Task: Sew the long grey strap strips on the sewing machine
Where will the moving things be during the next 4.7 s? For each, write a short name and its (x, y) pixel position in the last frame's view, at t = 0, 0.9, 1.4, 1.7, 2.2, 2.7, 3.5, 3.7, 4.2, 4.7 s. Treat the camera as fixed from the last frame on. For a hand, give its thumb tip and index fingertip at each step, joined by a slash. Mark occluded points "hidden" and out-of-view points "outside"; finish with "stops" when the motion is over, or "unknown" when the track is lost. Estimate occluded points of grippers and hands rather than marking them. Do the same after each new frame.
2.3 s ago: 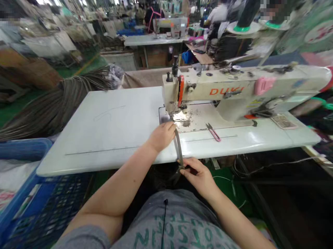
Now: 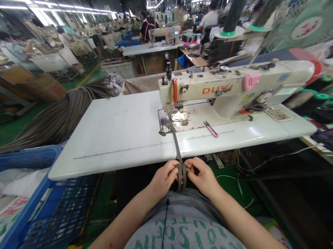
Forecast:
left hand: (179, 169)/(181, 168) (185, 173)/(181, 173) (180, 170)/(184, 170) stops

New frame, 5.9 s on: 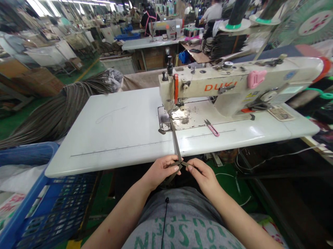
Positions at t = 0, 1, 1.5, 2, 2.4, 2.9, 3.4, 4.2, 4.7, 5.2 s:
long grey strap strip: (177, 147) (178, 147) (178, 147) (177, 147) (178, 148) (178, 148) (177, 148) (179, 146) (179, 144) (184, 158)
left hand: (181, 167)/(183, 161) (182, 165)/(185, 169) (181, 163)/(185, 158) (183, 166)/(184, 163) (181, 166)/(182, 166) (183, 166)/(182, 164) (179, 166)/(181, 164) (180, 171)/(183, 162) (175, 177)/(188, 166) (173, 135)/(178, 125)
right hand: (189, 165)/(188, 172) (187, 164)/(189, 173) (187, 165)/(186, 172) (188, 167)/(185, 168) (189, 168)/(188, 171) (187, 170)/(184, 171) (190, 165)/(185, 164) (186, 173)/(181, 164) (182, 170)/(179, 173) (189, 197)/(186, 207)

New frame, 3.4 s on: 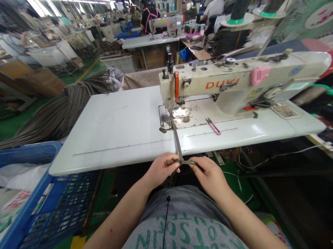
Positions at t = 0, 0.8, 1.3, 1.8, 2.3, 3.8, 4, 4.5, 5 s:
long grey strap strip: (178, 147) (180, 145) (180, 143) (185, 157) (184, 153) (183, 148) (181, 149) (181, 144) (182, 145)
left hand: (180, 164)/(182, 163) (181, 170)/(185, 161) (176, 176)/(190, 165) (174, 134)/(179, 123) (174, 128)/(177, 123) (173, 128)/(177, 124) (172, 129)/(176, 126) stops
right hand: (191, 164)/(187, 163) (187, 172)/(182, 162) (183, 169)/(180, 172) (190, 195)/(187, 206) (189, 182)/(186, 192) (188, 176)/(184, 185) (184, 174)/(182, 176) (187, 163)/(182, 169) (188, 164)/(182, 172)

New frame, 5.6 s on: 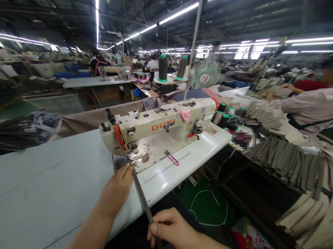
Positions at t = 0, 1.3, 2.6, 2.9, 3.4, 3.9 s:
long grey strap strip: (143, 198) (142, 188) (141, 194) (139, 192) (143, 191) hidden
long grey strap strip: hidden hidden (148, 208) (144, 201) (148, 196) (139, 186)
left hand: (129, 176)/(134, 171) (131, 172)/(134, 170) (134, 171)/(134, 169) (133, 171)/(135, 167) (129, 175)/(138, 168) (118, 172)/(123, 172)
right hand: (149, 225)/(147, 239) (146, 226)/(147, 237) (150, 229)/(156, 245) (148, 228)/(154, 244) (149, 211)/(147, 205) (146, 201)/(141, 189)

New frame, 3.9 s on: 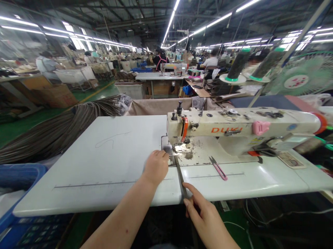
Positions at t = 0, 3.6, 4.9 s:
left hand: (165, 158)/(168, 160) (161, 133)/(164, 130) (175, 165)/(179, 158)
right hand: (187, 198)/(182, 184) (182, 189)/(181, 174) (186, 200)/(185, 211)

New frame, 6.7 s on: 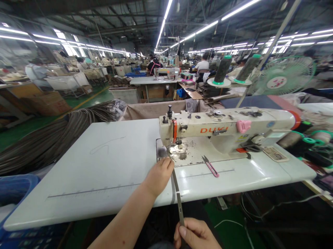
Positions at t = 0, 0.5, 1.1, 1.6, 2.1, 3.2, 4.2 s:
long grey strap strip: (178, 194) (178, 197) (178, 196) (179, 193) (175, 186) (173, 190) (179, 188)
pink thread snips: (211, 167) (211, 167) (211, 167) (211, 167) (209, 167) (216, 139) (216, 139)
right hand: (178, 225)/(175, 243) (179, 231)/outside (180, 230)/outside (185, 217)/(182, 228) (211, 168)/(210, 167) (172, 218)/(170, 222) (181, 214)/(177, 212)

